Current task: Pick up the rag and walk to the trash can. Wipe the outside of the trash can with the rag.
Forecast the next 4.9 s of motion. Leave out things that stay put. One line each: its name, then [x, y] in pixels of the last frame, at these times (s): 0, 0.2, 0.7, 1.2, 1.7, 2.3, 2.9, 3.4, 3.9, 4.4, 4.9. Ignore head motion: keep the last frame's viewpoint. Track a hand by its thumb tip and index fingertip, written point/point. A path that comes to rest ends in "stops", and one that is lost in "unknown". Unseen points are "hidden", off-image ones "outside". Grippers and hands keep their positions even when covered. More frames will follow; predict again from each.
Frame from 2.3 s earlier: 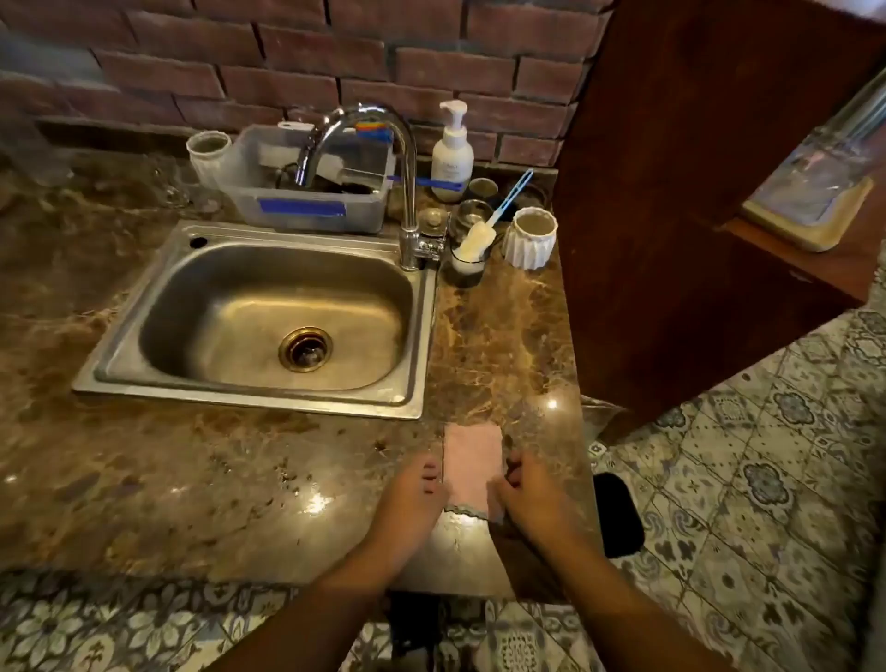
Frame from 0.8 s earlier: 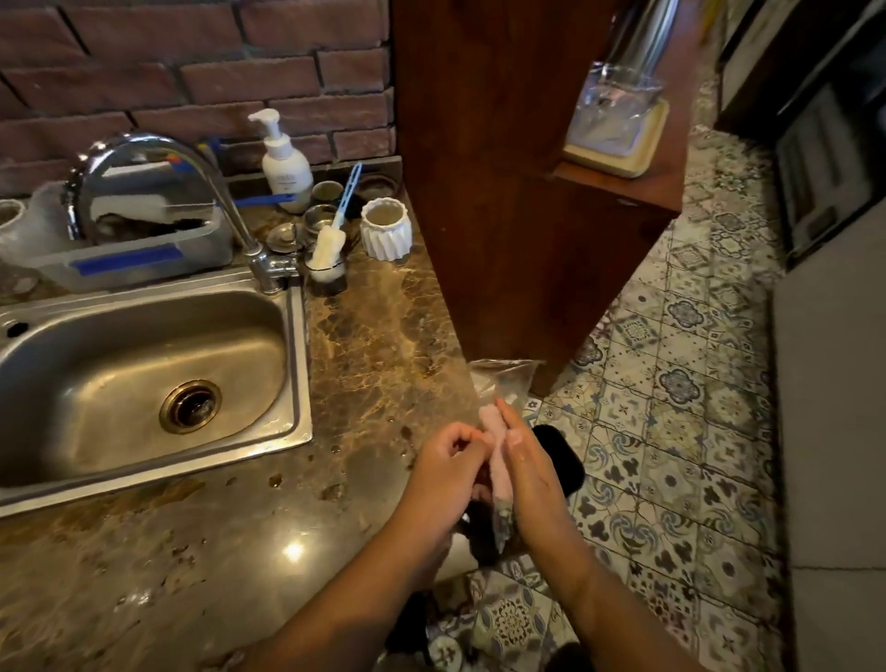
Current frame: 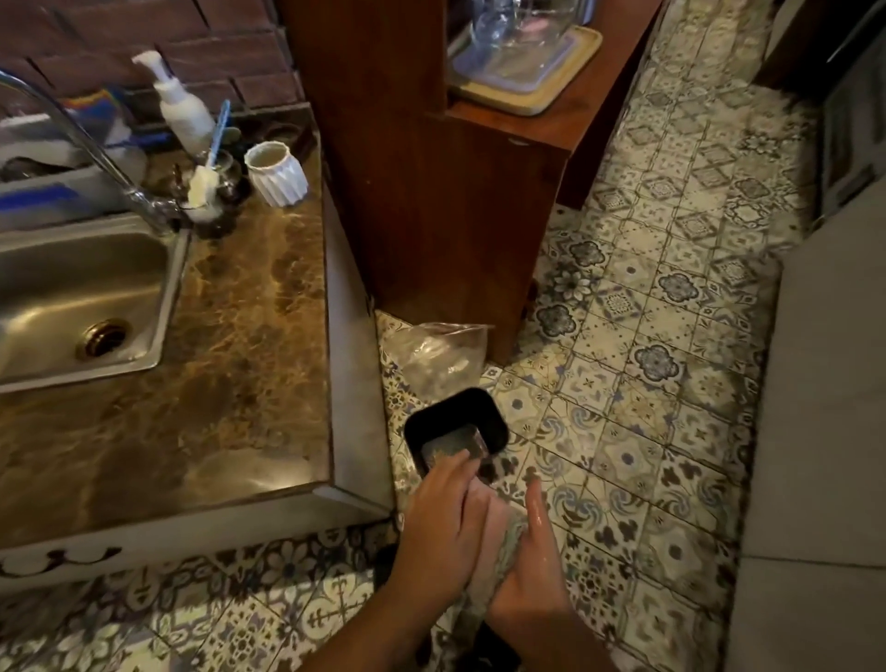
pink rag: [496, 547] [487, 525] [468, 467] [473, 480] [491, 487] [504, 492] [518, 465] [470, 454] [475, 452] [491, 456] [507, 475]
black plastic trash can: [455, 434] [455, 434] [455, 434] [455, 434] [455, 434] [461, 449] [493, 495] [488, 477] [486, 473] [482, 473] [471, 470]
left hand: [481, 481]/[479, 452] [478, 472]/[474, 455] [455, 442]/[449, 432] [464, 463]/[461, 462] [479, 462]/[475, 467] [478, 463]/[475, 461] [483, 454]/[485, 464] [467, 449]/[478, 451] [474, 444]/[482, 443] [473, 464]/[481, 441] [467, 462]/[476, 433]
right hand: [494, 490]/[492, 459] [498, 469]/[460, 468] [466, 463]/[455, 456] [475, 485]/[464, 468] [496, 492]/[488, 475] [510, 493]/[504, 477] [516, 460]/[519, 446] [461, 462]/[475, 436] [470, 464]/[479, 439] [483, 470]/[495, 445] [504, 482]/[514, 463]

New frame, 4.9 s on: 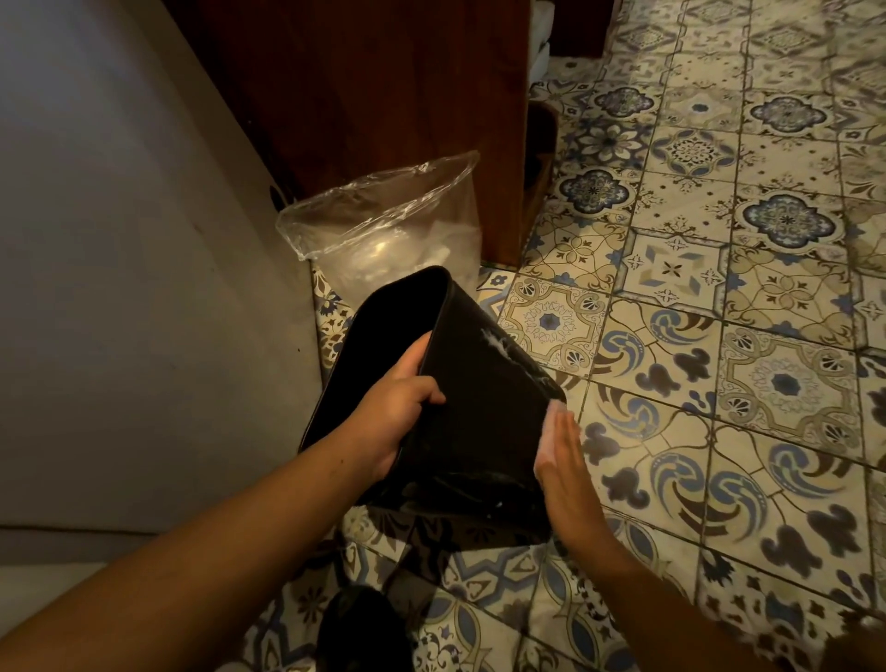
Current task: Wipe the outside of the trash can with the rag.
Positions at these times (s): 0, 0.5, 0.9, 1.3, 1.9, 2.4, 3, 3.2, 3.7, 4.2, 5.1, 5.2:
pink rag: [550, 434] [544, 409] [535, 377] [431, 406] [481, 399] [538, 404] [547, 407] [551, 406] [565, 382] [460, 364] [559, 370] [560, 369]
black plastic trash can: [446, 413] [439, 409] [446, 403] [460, 398] [448, 394] [436, 387] [430, 386] [431, 389] [433, 405] [447, 413] [431, 393] [431, 394]
left hand: [437, 395]/[452, 326] [398, 393]/[410, 330] [411, 379]/[416, 321] [415, 344]/[419, 313] [406, 354]/[406, 317] [398, 352]/[393, 316] [415, 411]/[413, 385] [430, 451]/[428, 407] [419, 367]/[428, 352] [430, 319]/[471, 342] [416, 320]/[428, 336] [413, 321]/[422, 337]
right hand: [544, 447]/[559, 406] [543, 417]/[547, 383] [539, 377]/[538, 341] [396, 451]/[418, 381] [462, 432]/[468, 380] [526, 423]/[531, 383] [536, 424]/[543, 387] [543, 419]/[548, 387] [586, 382]/[578, 342] [433, 402]/[449, 339] [568, 373]/[552, 352] [570, 371]/[551, 353]

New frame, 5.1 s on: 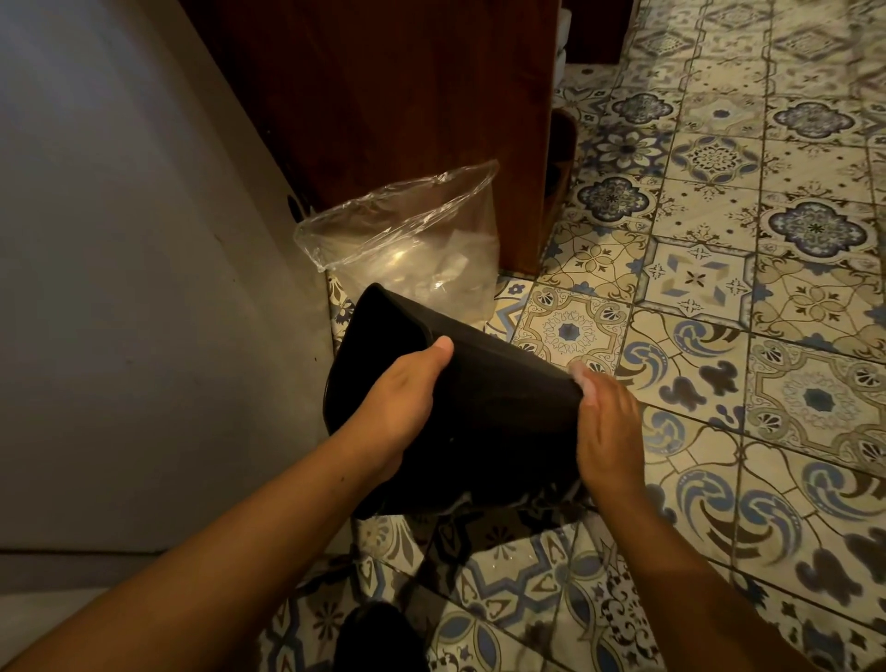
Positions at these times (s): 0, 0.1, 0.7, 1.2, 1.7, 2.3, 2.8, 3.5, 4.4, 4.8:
pink rag: [586, 385] [587, 384] [486, 388] [514, 389] [574, 436] [615, 383] [511, 389] [584, 410] [549, 363] [528, 345]
black plastic trash can: [454, 409] [455, 409] [483, 471] [486, 450] [442, 441] [480, 426] [485, 411] [467, 395] [481, 391] [539, 451]
left hand: [444, 336]/[454, 351] [440, 337]/[448, 352] [439, 342]/[477, 364] [469, 357]/[507, 374] [471, 361]/[494, 368] [473, 327]/[498, 345] [498, 354]/[528, 363] [485, 346]/[478, 359] [533, 374]/[523, 393] [502, 344]/[499, 382]
right hand: [596, 389]/[577, 366] [597, 387]/[576, 367] [507, 406]/[476, 355] [490, 417]/[508, 348] [559, 442]/[570, 405] [617, 371]/[619, 324] [495, 422]/[512, 357] [580, 432]/[587, 387] [539, 397]/[559, 346] [513, 375]/[523, 319]

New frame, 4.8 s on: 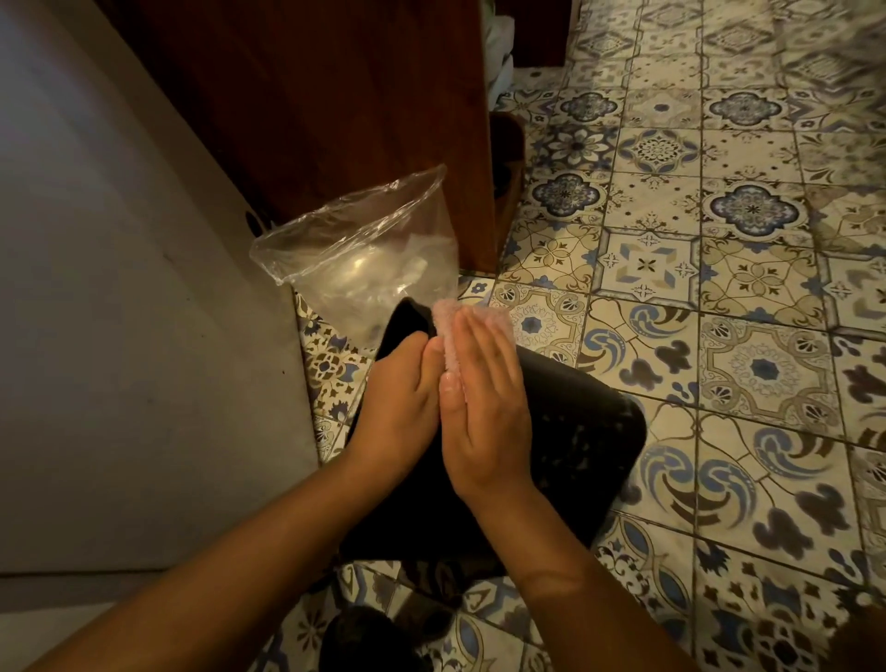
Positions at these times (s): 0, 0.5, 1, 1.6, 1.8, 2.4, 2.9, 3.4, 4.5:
pink rag: [467, 337] [552, 374] [557, 376] [477, 359] [433, 371] [520, 387] [561, 405] [513, 402] [549, 418]
black plastic trash can: [485, 436] [456, 454] [448, 444] [452, 442] [458, 450] [441, 453] [439, 439] [439, 432] [434, 414]
left hand: [441, 337]/[444, 375] [407, 327]/[408, 368] [411, 371]/[415, 381] [403, 344]/[409, 382] [399, 352]/[425, 376] [385, 353]/[394, 385] [425, 377]/[425, 358] [389, 368]/[406, 378] [401, 375]/[406, 385]
right hand: [453, 366]/[461, 313] [556, 385]/[551, 350] [563, 381]/[556, 352] [492, 372]/[484, 327] [407, 408]/[422, 352] [502, 407]/[519, 361] [559, 406]/[570, 379] [527, 397]/[525, 359] [545, 431]/[561, 397]

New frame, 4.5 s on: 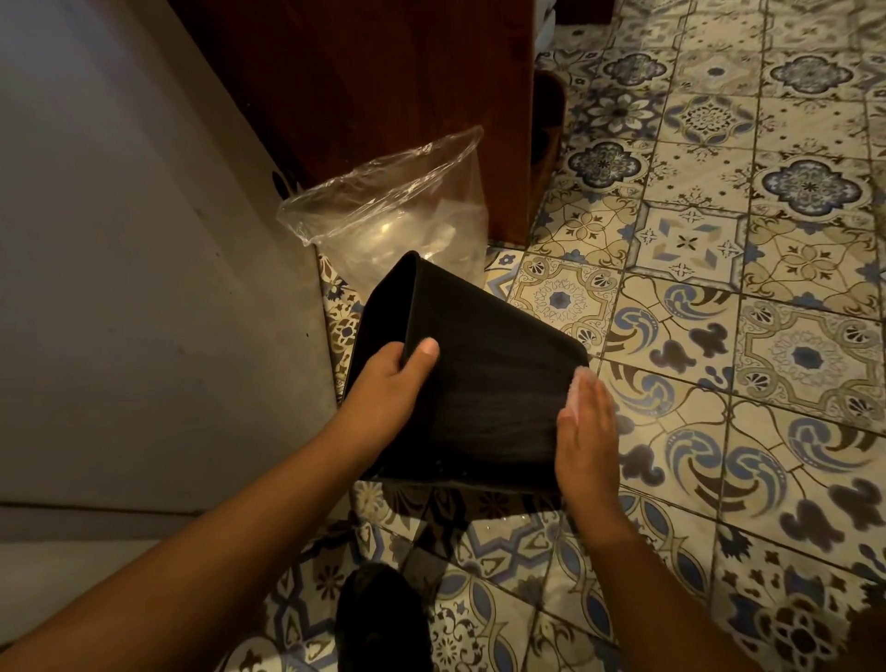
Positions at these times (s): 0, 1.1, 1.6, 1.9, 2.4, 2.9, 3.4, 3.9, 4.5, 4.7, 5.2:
pink rag: [577, 394] [462, 336] [569, 340] [600, 350] [631, 354] [473, 350] [591, 367] [637, 393] [497, 342] [468, 341] [516, 350]
black plastic trash can: [464, 381] [487, 402] [457, 393] [464, 383] [472, 387] [488, 403] [476, 397] [477, 396] [462, 398] [461, 399] [449, 391]
left hand: [433, 339]/[435, 351] [432, 295]/[477, 337] [399, 280]/[413, 331] [430, 271]/[436, 320] [426, 311]/[451, 302] [424, 306]/[446, 328] [425, 299]/[446, 314] [456, 396]/[457, 316] [419, 297]/[432, 298] [410, 291]/[429, 306] [404, 278]/[415, 286]
right hand: [573, 406]/[591, 373] [446, 370]/[461, 308] [569, 352]/[568, 323] [602, 353]/[591, 336] [645, 352]/[637, 338] [438, 390]/[454, 322] [590, 375]/[595, 340] [634, 391]/[632, 372] [500, 361]/[507, 304] [427, 378]/[447, 316] [479, 394]/[497, 335]

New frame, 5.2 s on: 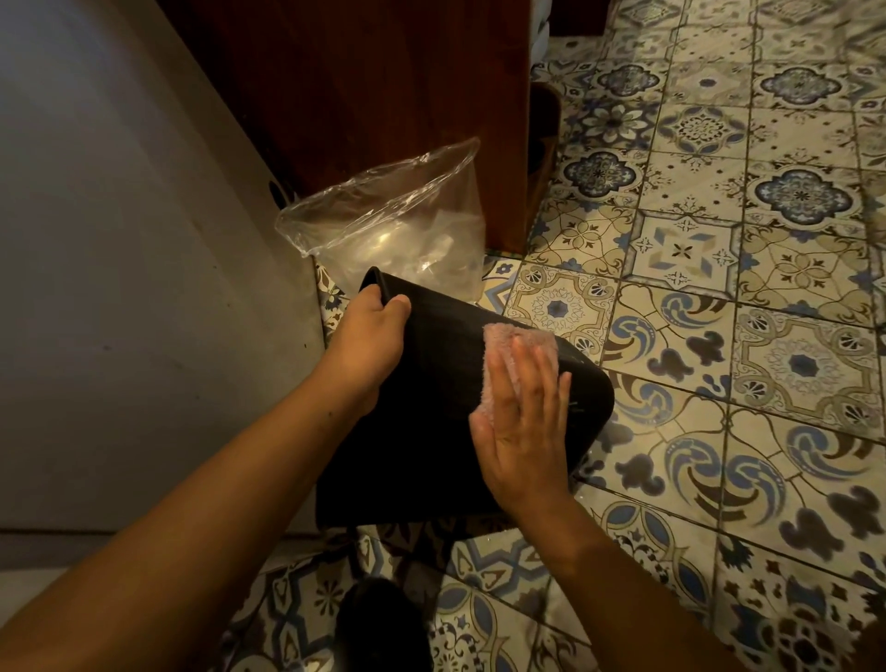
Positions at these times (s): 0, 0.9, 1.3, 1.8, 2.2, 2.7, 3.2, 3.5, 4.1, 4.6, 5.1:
pink rag: [516, 363] [608, 380] [627, 377] [461, 373] [458, 367] [438, 354] [562, 378] [578, 377] [435, 357] [589, 358] [467, 396]
black plastic trash can: [450, 405] [452, 409] [456, 408] [451, 406] [444, 402] [454, 403] [440, 403] [440, 408] [465, 413] [464, 416] [458, 419]
left hand: [404, 292]/[415, 299] [405, 294]/[413, 300] [410, 290]/[413, 300] [410, 286]/[420, 306] [403, 287]/[406, 296] [403, 295]/[412, 305] [384, 306]/[396, 303] [380, 309]/[392, 304] [401, 305]/[417, 312] [380, 332]/[394, 326] [367, 330]/[378, 330]
right hand: [480, 407]/[497, 348] [591, 381]/[615, 350] [636, 368]/[621, 360] [479, 382]/[473, 346] [484, 367]/[512, 320] [432, 348]/[452, 300] [574, 365]/[570, 342] [588, 370]/[585, 347] [405, 379]/[423, 320] [596, 345]/[602, 321] [478, 383]/[476, 337]

